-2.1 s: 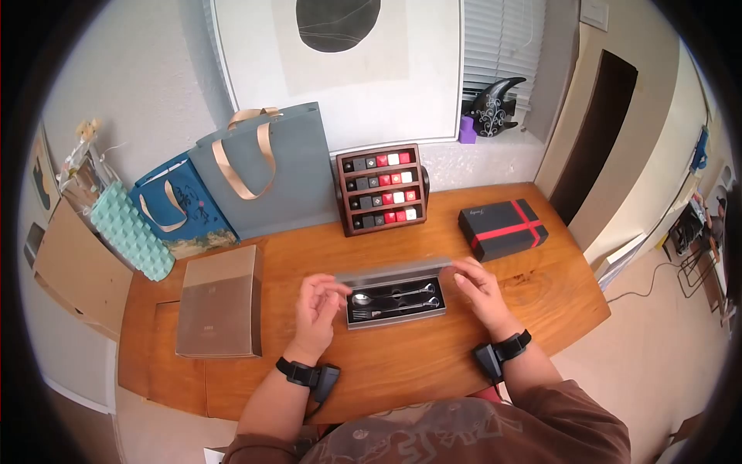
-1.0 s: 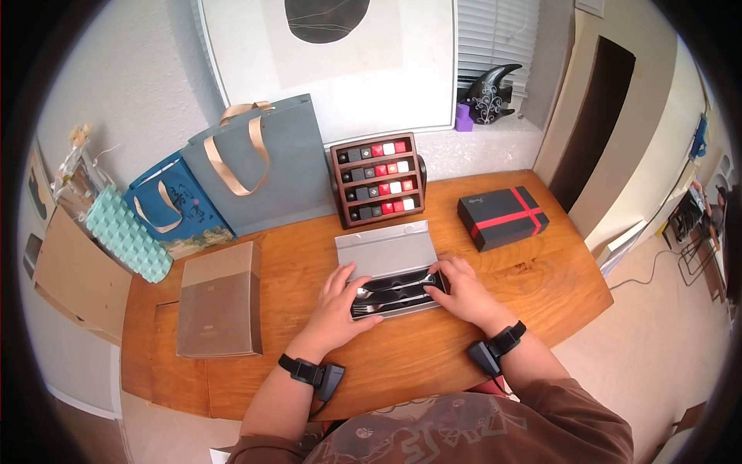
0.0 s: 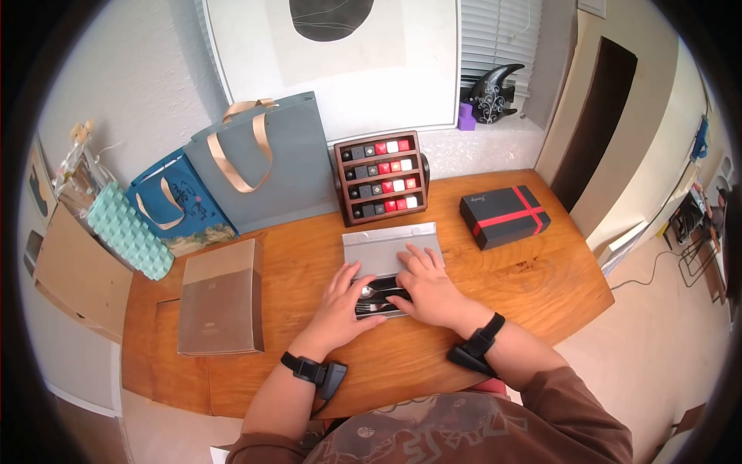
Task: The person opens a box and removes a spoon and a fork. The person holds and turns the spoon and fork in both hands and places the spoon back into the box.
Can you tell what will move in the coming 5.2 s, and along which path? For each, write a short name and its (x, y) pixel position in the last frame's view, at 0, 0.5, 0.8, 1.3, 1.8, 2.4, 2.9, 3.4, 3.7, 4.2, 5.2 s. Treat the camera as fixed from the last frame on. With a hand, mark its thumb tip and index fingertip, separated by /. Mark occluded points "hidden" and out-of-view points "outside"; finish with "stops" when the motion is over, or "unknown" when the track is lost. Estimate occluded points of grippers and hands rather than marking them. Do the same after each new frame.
silver spoon with jeweled handle: (392, 290) (397, 291) (411, 280) (407, 314) (407, 312) (423, 289) (405, 326) (408, 329) (407, 323) (382, 267) (415, 248)
silver fork with jeweled handle: (388, 305) (388, 305) (388, 305) (398, 303) (407, 303) (422, 283) (401, 323) (408, 328) (406, 320) (388, 258) (418, 258)
right hand: (396, 300)/(405, 281) (399, 297)/(411, 285) (410, 284)/(424, 283) (401, 303)/(414, 301) (400, 300)/(419, 296) (419, 280)/(426, 283) (406, 325)/(416, 309) (407, 323)/(414, 309) (405, 321)/(401, 293) (411, 280)/(419, 243) (415, 256)/(410, 269)

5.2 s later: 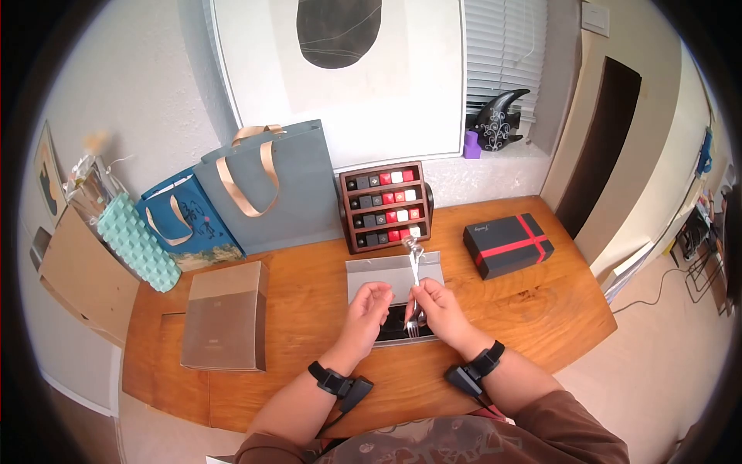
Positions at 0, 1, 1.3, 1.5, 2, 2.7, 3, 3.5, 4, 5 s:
silver spoon with jeweled handle: (415, 280) (377, 295) (374, 301) (375, 301) (378, 300) (377, 303) (375, 303) (385, 303) (387, 305) (388, 309)
silver fork with jeweled handle: (414, 293) (416, 291) (421, 287) (414, 287) (420, 284) (404, 287) (409, 285) (404, 296) (406, 295) (397, 303)
left hand: (385, 292)/(390, 288) (364, 284)/(376, 289) (368, 285)/(383, 290) (371, 286)/(386, 289) (375, 287)/(388, 289) (374, 287)/(388, 291) (376, 287)/(390, 288) (379, 289)/(395, 291) (383, 291)/(398, 292) (387, 294)/(397, 290)
right hand: (415, 286)/(410, 298) (417, 284)/(409, 294) (423, 278)/(414, 290) (422, 282)/(407, 290) (419, 282)/(411, 283) (406, 300)/(394, 285) (411, 293)/(399, 290) (402, 301)/(396, 305) (404, 298)/(396, 301) (400, 306)/(389, 299)

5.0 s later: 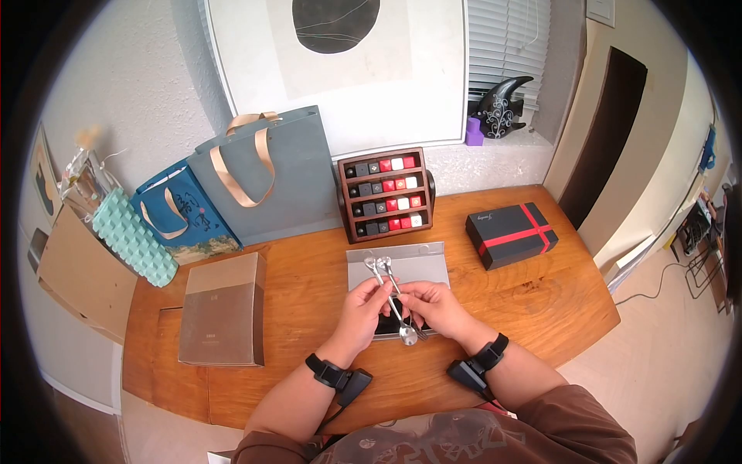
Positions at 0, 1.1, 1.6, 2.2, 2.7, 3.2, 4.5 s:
silver spoon with jeweled handle: (390, 300) (384, 299) (388, 297) (407, 275) (404, 275) (383, 269) (385, 270)
silver fork with jeweled handle: (399, 295) (393, 302) (397, 298) (415, 272) (412, 271) (419, 269) (437, 274)
left hand: (388, 285)/(399, 281) (383, 283)/(390, 284) (392, 288)/(399, 288) (410, 309)/(408, 279) (410, 309)/(406, 274) (398, 297)/(390, 270) (392, 289)/(391, 277)
right hand: (402, 298)/(390, 290) (392, 325)/(396, 328) (393, 315)/(389, 318) (407, 289)/(400, 293) (408, 287)/(398, 291) (413, 281)/(402, 283) (422, 277)/(415, 280)

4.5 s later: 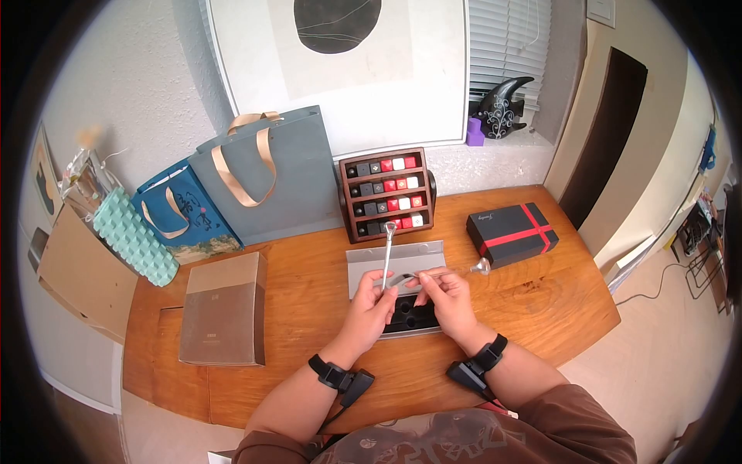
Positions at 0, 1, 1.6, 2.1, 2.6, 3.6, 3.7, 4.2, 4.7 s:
silver spoon with jeweled handle: (386, 269) (388, 268) (396, 273) (379, 263) (368, 252) (379, 252) (379, 251) (386, 252) (391, 239)
silver fork with jeweled handle: (438, 274) (429, 283) (432, 277) (416, 285) (394, 288) (413, 266) stops
left hand: (393, 288)/(392, 276) (387, 287)/(391, 266) (394, 292)/(400, 271) (372, 276)/(386, 266) (363, 265)/(359, 240) (365, 270)/(366, 246) (367, 270)/(368, 249) (376, 274)/(373, 253) (373, 276)/(362, 250)
right hand: (423, 277)/(416, 279) (415, 284)/(400, 275) (417, 279)/(408, 285) (420, 282)/(410, 279) (402, 298)/(397, 297) (421, 277)/(413, 287) (422, 277)/(414, 287) (419, 281)/(415, 286) (418, 283)/(416, 286)

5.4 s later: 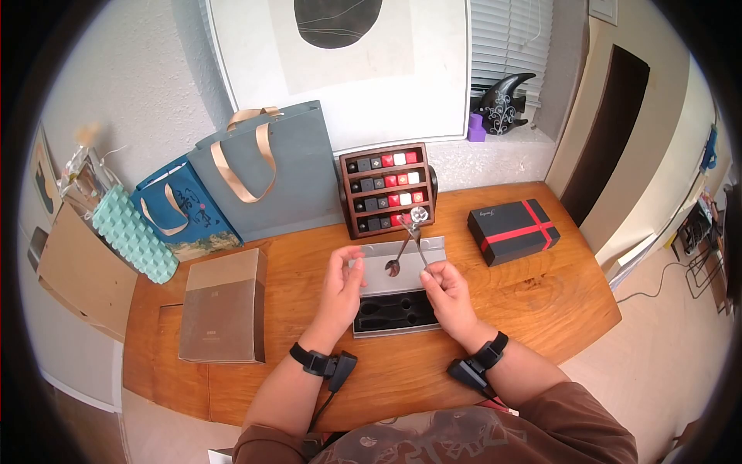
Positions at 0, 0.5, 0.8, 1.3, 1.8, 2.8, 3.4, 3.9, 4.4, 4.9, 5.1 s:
silver spoon with jeweled handle: (406, 244) (403, 262) (420, 255) (412, 257) (411, 251) (365, 268) (379, 264) (391, 255) (400, 259) (403, 262) (397, 258)
silver fork with jeweled handle: (423, 261) (422, 262) (428, 259) (425, 264) (423, 265) (399, 286) (399, 288) (399, 285) (402, 282) (405, 274) (409, 272)
left hand: (358, 262)/(361, 251) (356, 265)/(361, 259) (358, 266)/(362, 261) (361, 268)/(367, 262) (361, 268)/(366, 262) (353, 266)/(375, 262) (352, 266)/(374, 262) (355, 275)/(375, 255) (351, 266)/(366, 243) stops
right hand: (423, 274)/(424, 277) (425, 275)/(415, 283) (430, 271)/(424, 286) (432, 272)/(417, 283) (422, 277)/(416, 279) (403, 296)/(398, 292) (403, 296)/(398, 294) (412, 289)/(403, 295) (410, 286)/(405, 293) (413, 283)/(411, 289) (415, 281)/(414, 284)

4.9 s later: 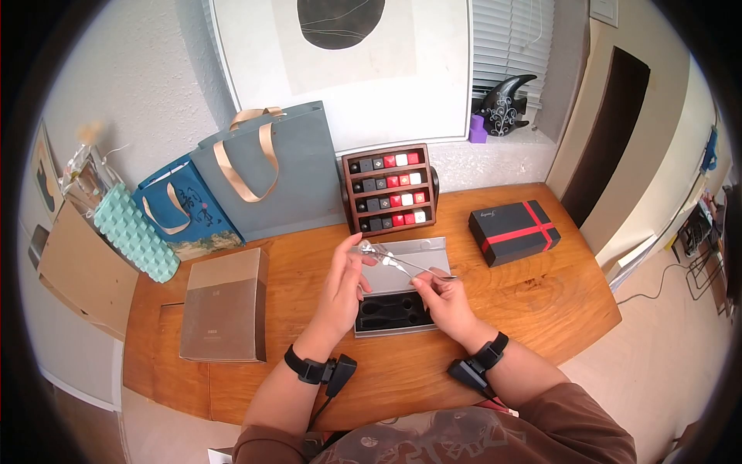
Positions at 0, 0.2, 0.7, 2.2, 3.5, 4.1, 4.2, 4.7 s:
silver spoon with jeweled handle: (405, 262) (399, 258) (397, 271) (389, 246) (397, 261) (399, 280) (399, 281) (417, 287)
silver fork with jeweled handle: (407, 274) (410, 271) (412, 271) (442, 250) (448, 250) (440, 249) (440, 249) (460, 242)
left hand: (353, 258)/(361, 237) (363, 262)/(365, 238) (392, 281)/(393, 266) (357, 262)/(364, 263) (321, 246)/(355, 235) (366, 280)/(374, 273) (366, 284)/(373, 281) (398, 314)/(400, 308)
right hand: (414, 283)/(413, 288) (416, 281)/(415, 284) (416, 280)/(417, 282) (441, 264)/(439, 256) (429, 266)/(433, 266) (425, 268)/(430, 269) (424, 269)/(430, 272) (445, 252)/(442, 251)

